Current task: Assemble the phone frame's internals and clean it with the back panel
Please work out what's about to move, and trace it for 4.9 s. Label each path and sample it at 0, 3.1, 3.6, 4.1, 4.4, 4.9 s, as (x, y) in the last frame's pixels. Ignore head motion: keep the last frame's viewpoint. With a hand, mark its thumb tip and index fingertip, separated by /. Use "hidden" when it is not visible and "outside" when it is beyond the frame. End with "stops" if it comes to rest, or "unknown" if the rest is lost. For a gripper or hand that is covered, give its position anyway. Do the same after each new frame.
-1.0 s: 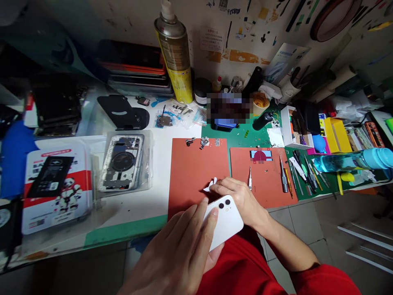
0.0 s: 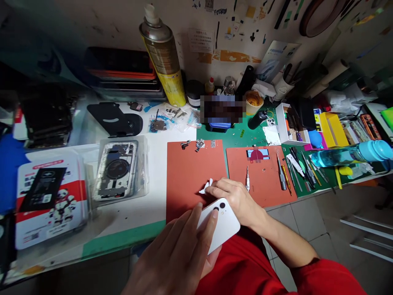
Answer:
white phone frame with exposed internals: (220, 225) hidden hidden (169, 219) (176, 207) (177, 206)
right hand: (209, 197)/(205, 192) (309, 117)/(317, 114) (283, 165)/(288, 164) (245, 168)/(244, 167) (201, 158)/(205, 158) (204, 155)/(202, 157)

